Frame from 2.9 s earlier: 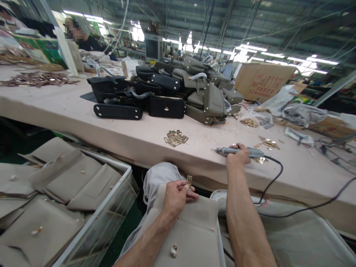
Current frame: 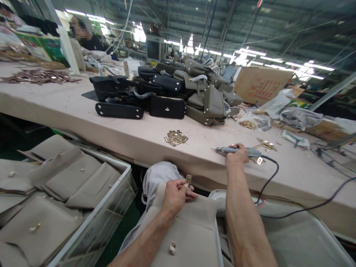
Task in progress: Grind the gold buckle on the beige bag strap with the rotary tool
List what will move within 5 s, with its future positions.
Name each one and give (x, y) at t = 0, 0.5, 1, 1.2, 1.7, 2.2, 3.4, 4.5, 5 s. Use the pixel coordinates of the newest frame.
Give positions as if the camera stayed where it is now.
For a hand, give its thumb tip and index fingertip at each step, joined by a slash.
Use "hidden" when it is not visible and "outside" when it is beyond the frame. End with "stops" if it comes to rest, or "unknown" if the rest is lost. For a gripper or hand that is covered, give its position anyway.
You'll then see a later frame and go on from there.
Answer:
gray corded rotary tool: (239, 151) (238, 153) (238, 155) (238, 156) (221, 173) (218, 174) (220, 175) (223, 176) (225, 177)
beige bag with gold buckle: (186, 232) (186, 231) (186, 231) (186, 234) (188, 247) stops

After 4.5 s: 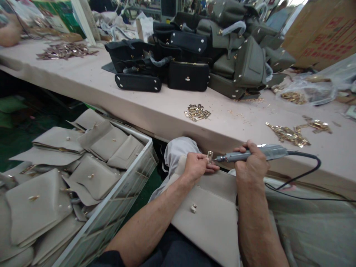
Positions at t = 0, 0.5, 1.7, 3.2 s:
gray corded rotary tool: (252, 154) (256, 156) (261, 160) (237, 145)
right hand: (249, 139)/(252, 147) (251, 142)/(256, 147) (252, 145)/(256, 150) (211, 148)/(219, 145)

